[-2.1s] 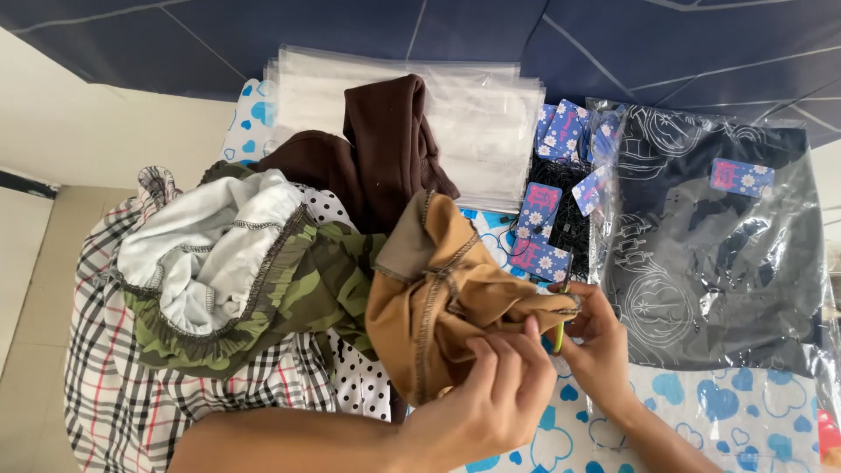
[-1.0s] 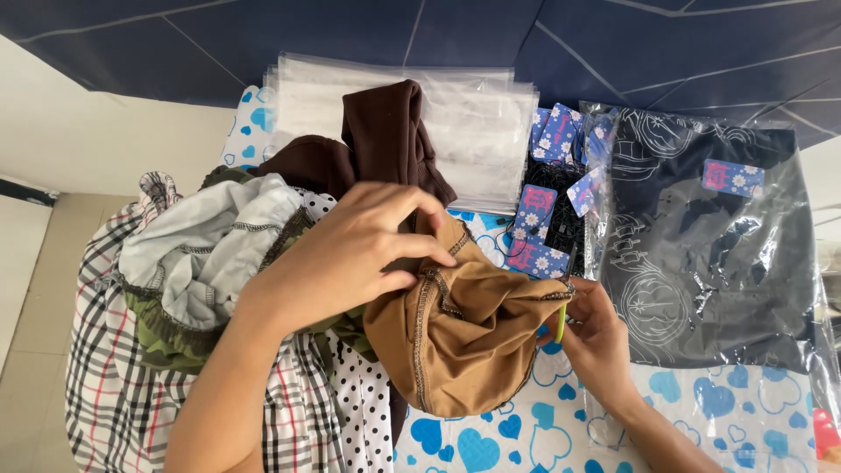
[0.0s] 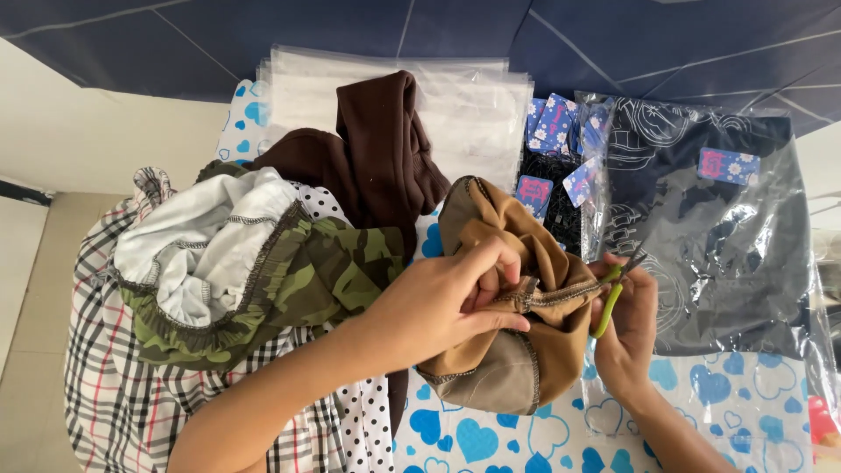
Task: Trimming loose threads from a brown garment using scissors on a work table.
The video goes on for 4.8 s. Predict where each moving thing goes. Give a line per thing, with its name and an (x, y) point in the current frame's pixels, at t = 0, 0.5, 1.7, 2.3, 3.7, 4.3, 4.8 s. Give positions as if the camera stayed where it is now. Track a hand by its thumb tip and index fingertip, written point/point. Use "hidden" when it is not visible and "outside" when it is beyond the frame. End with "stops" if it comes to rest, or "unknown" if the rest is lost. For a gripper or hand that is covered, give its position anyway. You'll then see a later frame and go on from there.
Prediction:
tan and brown garment: (515, 296) (517, 294) (473, 270) (463, 282) (478, 305) (476, 304) (472, 298)
green-handled scissors: (618, 280) (617, 278) (619, 351) (581, 366) (555, 313) (546, 319) (547, 322)
left hand: (523, 333)/(508, 283) (522, 321)/(509, 289) (483, 323)/(511, 292) (536, 333)/(515, 294) (516, 305)/(500, 276) (521, 318)/(498, 283) (521, 319)/(505, 286)
right hand: (597, 302)/(613, 266) (595, 299)/(608, 264) (566, 340)/(608, 330) (544, 352)/(574, 347) (565, 307)/(545, 315) (543, 325)/(540, 315) (556, 332)/(539, 323)

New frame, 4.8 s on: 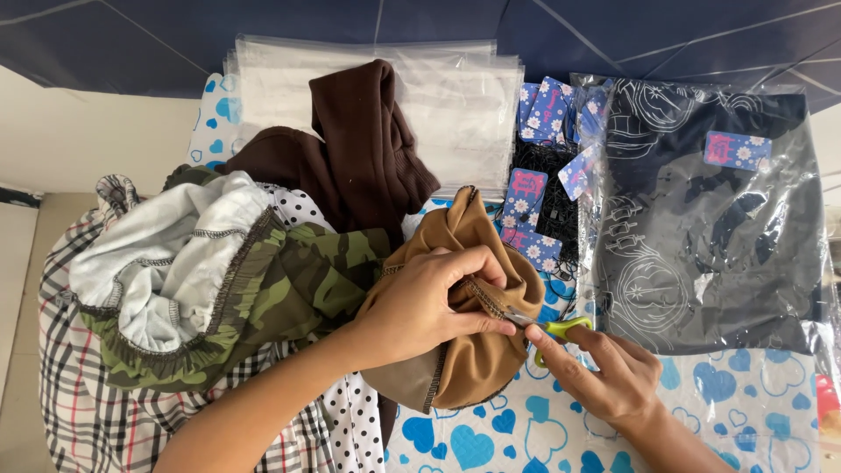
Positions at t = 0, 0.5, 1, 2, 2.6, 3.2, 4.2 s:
tan and brown garment: (460, 309) (458, 305) (457, 305) (458, 308) (459, 305) (463, 305) (473, 329)
green-handled scissors: (541, 328) (541, 328) (544, 332) (541, 334) (550, 330) (554, 334) (561, 350)
left hand: (512, 331)/(494, 295) (511, 327)/(503, 288) (514, 328)/(506, 291) (505, 322)/(502, 297) (514, 331)/(509, 308) (509, 331)/(507, 311) (505, 363)/(487, 342)
right hand: (552, 338)/(533, 331) (545, 339)/(532, 331) (547, 343)/(534, 337) (549, 343)/(528, 339) (550, 335)/(541, 334) (553, 345)/(541, 338) (561, 358)/(559, 356)

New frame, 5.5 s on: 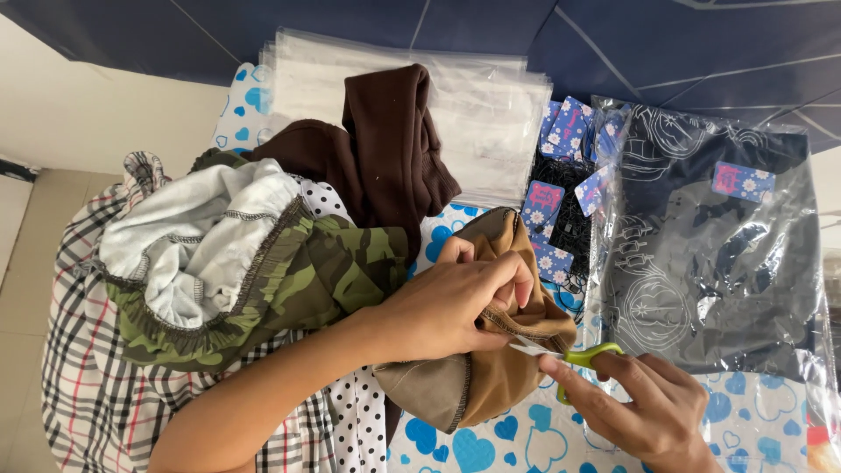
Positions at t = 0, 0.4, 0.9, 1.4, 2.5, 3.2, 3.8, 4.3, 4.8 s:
tan and brown garment: (489, 335) (483, 336) (484, 330) (486, 330) (483, 329) (484, 332) (482, 329) (483, 324) (536, 341)
green-handled scissors: (562, 357) (546, 329) (551, 323) (541, 334) (553, 329) (554, 329) (552, 331) (581, 347) (678, 310)
left hand: (510, 338)/(516, 306) (527, 337)/(526, 280) (520, 332)/(523, 275) (521, 334)/(530, 283) (525, 337)/(531, 284) (522, 334)/(530, 286) (521, 333)/(528, 284) (489, 401)/(519, 290) (506, 310)/(458, 267)
right hand: (572, 369)/(549, 361) (565, 343)/(534, 330) (553, 335)/(538, 324) (553, 342)/(531, 336) (563, 339)/(541, 328) (563, 340)/(541, 331) (560, 343)/(543, 334) (574, 341)/(585, 327) (658, 344)/(677, 306)

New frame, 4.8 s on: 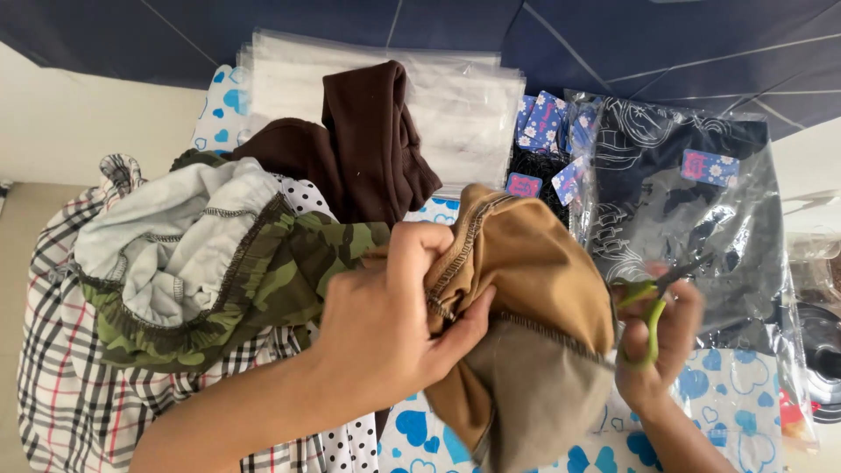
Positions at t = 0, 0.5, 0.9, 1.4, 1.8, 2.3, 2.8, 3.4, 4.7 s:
tan and brown garment: (519, 322) (476, 280) (465, 301) (531, 385) (432, 315) (466, 314) (494, 299) (462, 303) (463, 280)
green-handled scissors: (654, 292) (641, 329) (612, 231) (494, 139) (613, 185) (541, 293) (593, 279) (602, 264) (600, 288)
left hand: (490, 294)/(442, 254) (541, 398)/(523, 304) (489, 363)/(504, 286) (455, 409)/(483, 253) (436, 251)/(382, 299) (526, 305)/(507, 337) (520, 314)/(458, 361) (484, 283)/(463, 323) (507, 308)/(496, 324)
right hand: (637, 324)/(654, 288) (576, 357)/(615, 310) (549, 288)/(589, 248) (461, 278)/(466, 218) (547, 230)/(578, 174) (538, 299)/(539, 268) (570, 291)/(604, 251) (587, 282)/(610, 232) (592, 326)/(602, 278)

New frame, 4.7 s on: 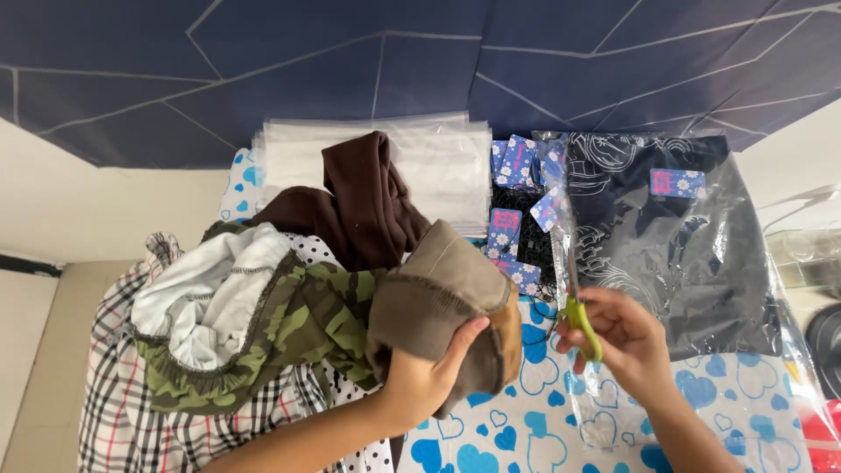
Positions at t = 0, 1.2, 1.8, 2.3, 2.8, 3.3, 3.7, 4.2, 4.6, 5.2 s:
tan and brown garment: (444, 309) (451, 323) stops
green-handled scissors: (576, 305) (525, 367) (527, 367) (532, 371) (525, 371) (542, 364) (538, 390) (538, 388) (541, 390) (528, 375)
left hand: (484, 329)/(477, 344) (486, 363)/(495, 356) (478, 362)/(499, 340) (486, 344)/(453, 361) (485, 349)/(475, 334) (485, 347)/(483, 332) (483, 347)/(488, 339) (487, 351)/(482, 340) (484, 350)/(482, 349) (492, 358)/(480, 339)
right hand: (574, 340)/(576, 295) (521, 385)/(521, 362) (522, 383)/(521, 362) (525, 387)/(534, 359) (520, 391)/(521, 366) (537, 384)/(543, 357) (546, 427)/(535, 371) (542, 422)/(535, 367) (535, 415)/(541, 372) (537, 391)/(528, 363)

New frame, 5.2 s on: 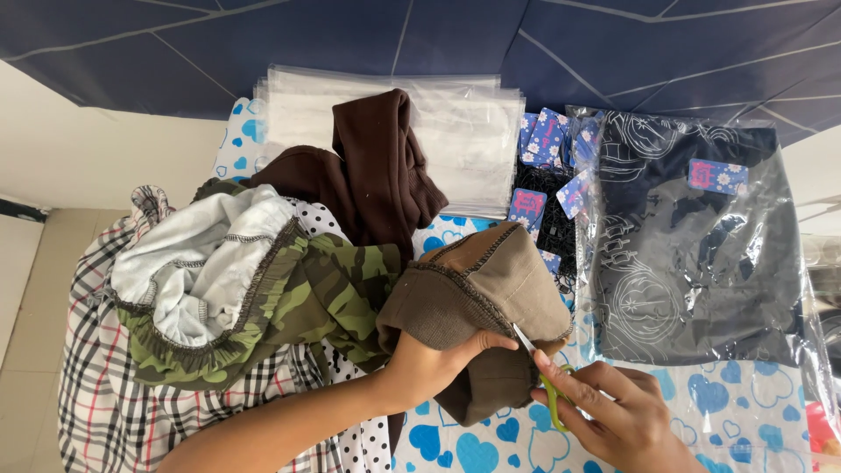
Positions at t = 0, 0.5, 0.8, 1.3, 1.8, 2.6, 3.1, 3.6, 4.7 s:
tan and brown garment: (473, 313) (476, 315) (478, 316) (472, 319) (475, 322) (477, 324) (474, 325) (475, 320) (472, 259)
green-handled scissors: (544, 371) (561, 374) (600, 355) (544, 365) (538, 367) (541, 367) (595, 344) (585, 282) (662, 281)
left hand: (511, 353)/(499, 331) (517, 352)/(495, 352) (518, 346)/(504, 341) (517, 343)/(511, 326) (519, 352)/(512, 311) (520, 358)/(508, 332) (524, 357)/(526, 322) (520, 340)/(514, 280) (535, 265)/(538, 246)
right hand: (551, 388)/(546, 360) (544, 389)/(556, 341) (583, 365)/(598, 314) (531, 384)/(548, 352) (527, 385)/(544, 358) (531, 380)/(542, 353) (577, 361)/(606, 324) (578, 296)/(594, 271) (685, 340)/(639, 254)

